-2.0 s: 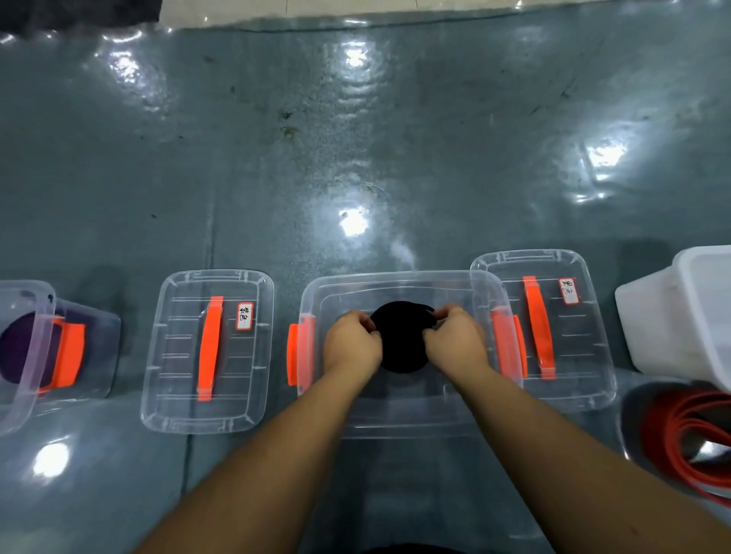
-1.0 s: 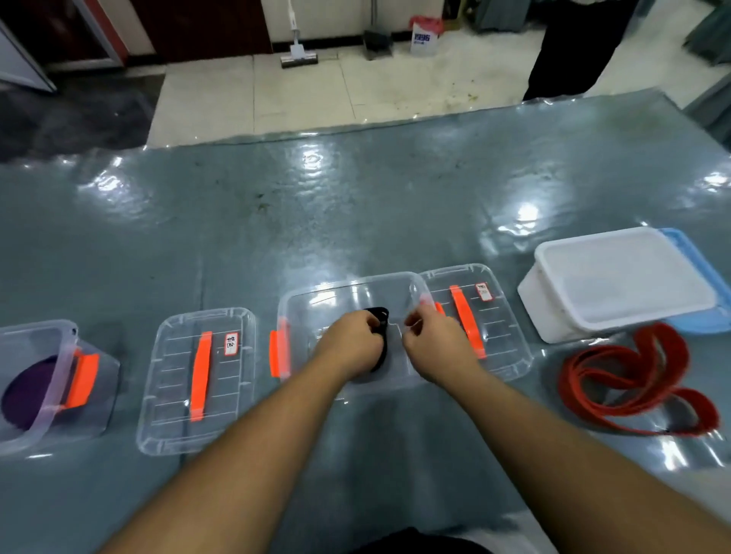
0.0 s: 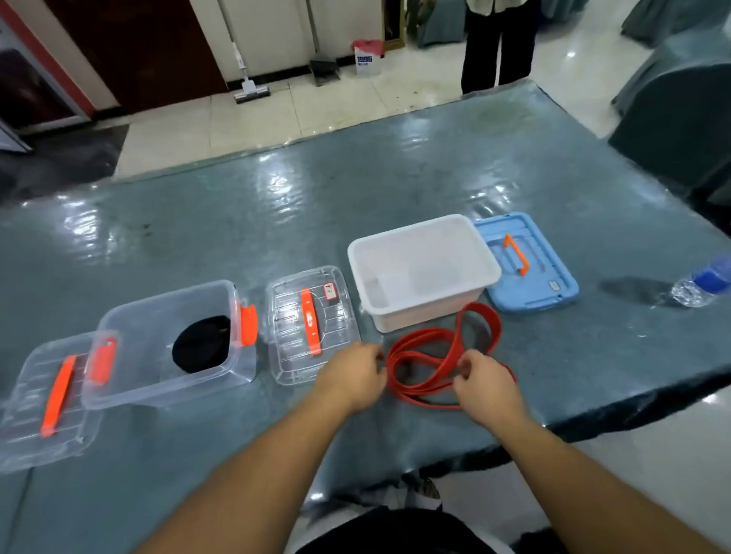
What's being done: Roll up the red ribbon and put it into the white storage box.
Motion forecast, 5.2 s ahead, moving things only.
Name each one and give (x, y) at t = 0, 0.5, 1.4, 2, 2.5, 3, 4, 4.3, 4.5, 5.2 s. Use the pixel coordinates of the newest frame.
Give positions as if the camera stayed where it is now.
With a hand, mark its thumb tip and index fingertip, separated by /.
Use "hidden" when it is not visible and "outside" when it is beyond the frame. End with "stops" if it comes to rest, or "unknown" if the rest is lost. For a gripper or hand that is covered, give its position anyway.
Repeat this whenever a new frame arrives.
red ribbon: (440, 363) (449, 358) (437, 364) (466, 367) (456, 330) (478, 254) (558, 101) (565, 81) (587, 42) (591, 1)
left hand: (380, 365)/(382, 357) (415, 374)/(417, 364) (466, 380)/(472, 366) (435, 350)/(443, 335) (499, 241)/(475, 214) (576, 101)/(558, 68) outside outside outside outside
right hand: (459, 377)/(459, 373) (497, 370)/(500, 371) (465, 326)/(478, 333) (507, 329)/(498, 324) (477, 266)/(470, 259) (587, 44)/(507, 56) outside outside outside outside

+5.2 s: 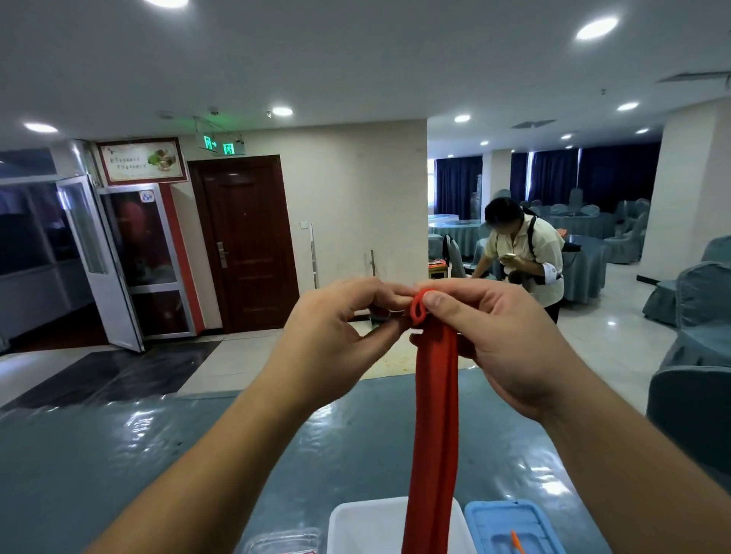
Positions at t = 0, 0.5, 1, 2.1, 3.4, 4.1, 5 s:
red ribbon: (434, 394) (406, 294) (410, 295) (410, 319) (399, 306) (407, 309) (410, 314)
left hand: (404, 317)/(404, 300) (391, 298)/(394, 278) (409, 307)/(396, 295) (407, 325)/(411, 311) (395, 305)/(398, 297) (406, 309)/(407, 293) (406, 308)/(408, 295)
right hand: (432, 298)/(410, 291) (423, 305)/(411, 285) (420, 294)/(410, 276) (414, 339)/(419, 298) (407, 308)/(402, 285) (413, 324)/(412, 293) (424, 320)/(417, 281)

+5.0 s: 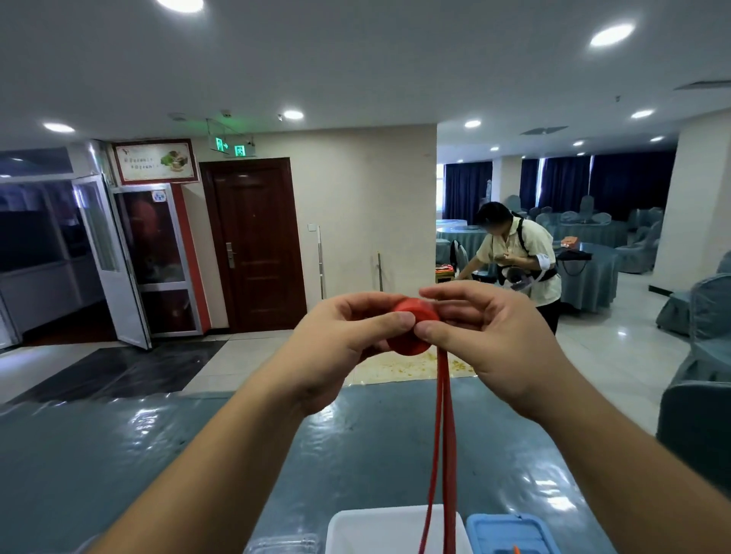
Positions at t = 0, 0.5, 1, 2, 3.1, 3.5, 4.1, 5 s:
red ribbon: (413, 323) (419, 308) (421, 322) (425, 316) (422, 315) (421, 313) (423, 328) (418, 322)
left hand: (409, 318)/(411, 304) (409, 306)/(418, 293) (410, 316)/(417, 302) (419, 306)/(424, 301) (414, 302)/(420, 292) (409, 302)/(419, 294) (415, 308)/(423, 298) (411, 299)/(418, 294)
right hand: (427, 330)/(421, 290) (435, 325)/(420, 295) (437, 330)/(426, 303) (448, 322)/(442, 282) (444, 325)/(439, 280) (442, 322)/(437, 278) (453, 325)/(437, 291) (449, 324)/(438, 283)

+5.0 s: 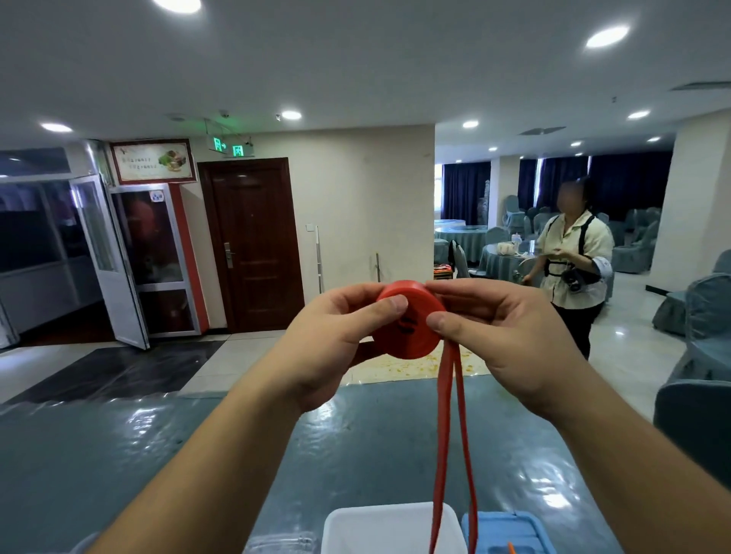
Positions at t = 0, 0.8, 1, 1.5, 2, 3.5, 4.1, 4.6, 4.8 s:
red ribbon: (409, 320) (407, 328) (408, 312) (407, 327) (402, 329) (406, 331) (410, 346) (405, 345) (409, 334)
left hand: (401, 297)/(409, 293) (398, 321)/(403, 307) (395, 313)/(401, 305) (402, 330)/(404, 310) (399, 326)/(396, 304) (400, 325)/(396, 313) (402, 325)/(410, 323) (406, 325)/(410, 322) (407, 319)/(407, 315)
right hand: (438, 322)/(428, 282) (430, 322)/(414, 307) (435, 319)/(421, 295) (442, 310)/(425, 297) (431, 328)/(423, 300) (438, 333)/(430, 305) (444, 336)/(438, 302) (435, 340)/(429, 303) (438, 335)/(438, 294)

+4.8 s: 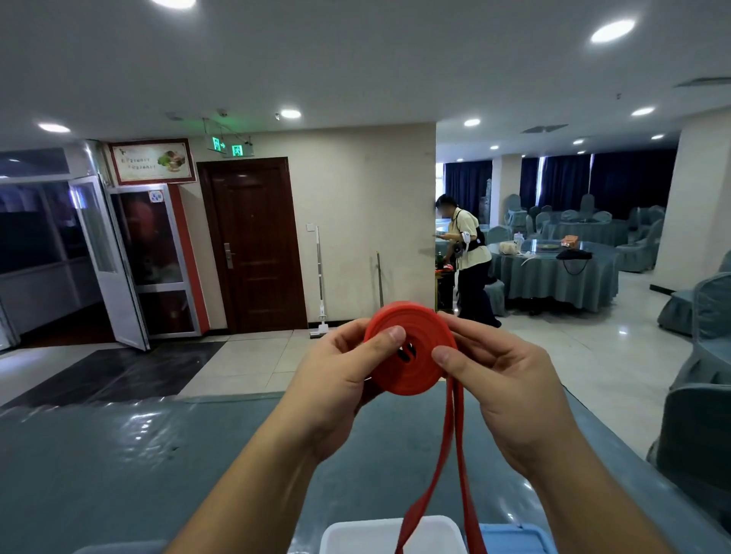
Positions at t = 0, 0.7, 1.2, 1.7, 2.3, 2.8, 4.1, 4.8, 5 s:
red ribbon: (409, 348) (412, 347) (410, 346) (419, 357) (416, 341) (421, 363) (425, 351) (425, 358) (428, 341)
left hand: (406, 332)/(407, 325) (411, 349)/(407, 324) (412, 348)/(403, 321) (406, 342)/(411, 327) (406, 334)/(404, 324) (419, 362)/(417, 337) (425, 347)/(421, 327) (426, 359)/(423, 332) (427, 346)/(424, 326)
right hand: (441, 351)/(441, 304) (451, 349)/(448, 305) (449, 340)/(445, 299) (455, 345)/(444, 304) (458, 337)/(448, 297) (466, 339)/(451, 309) (476, 337)/(465, 300) (482, 344)/(464, 311) (481, 335)/(465, 300)

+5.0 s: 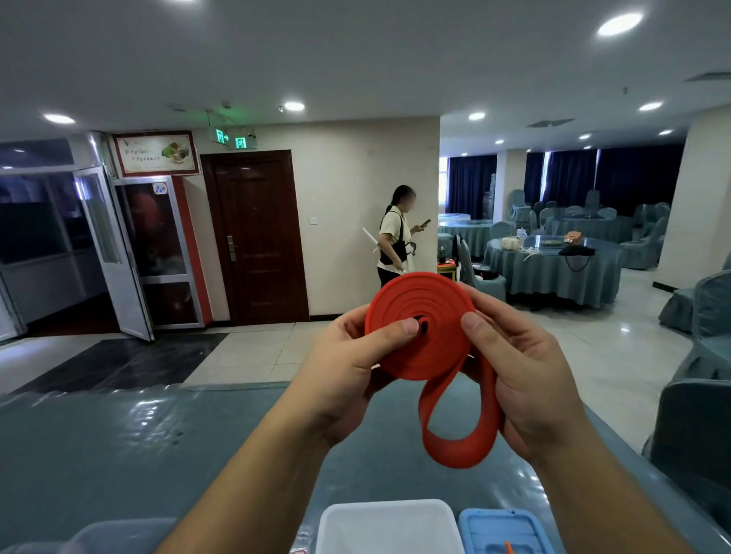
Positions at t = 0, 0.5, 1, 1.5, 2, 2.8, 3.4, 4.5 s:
red ribbon: (420, 327) (422, 340) (432, 349) (432, 337) (440, 349) (437, 365) (459, 429) (401, 541)
left hand: (419, 330)/(418, 313) (422, 344)/(410, 320) (415, 344)/(422, 334) (418, 342)/(414, 323) (433, 349)/(419, 333) (426, 368)/(419, 362) (455, 426)/(442, 431) (384, 535)/(379, 534)
right hand: (470, 321)/(456, 289) (468, 325)/(453, 296) (479, 318)/(461, 298) (484, 314)/(461, 296) (495, 322)/(478, 322) (496, 382)/(482, 369) (481, 449)/(482, 423) (421, 544)/(421, 535)

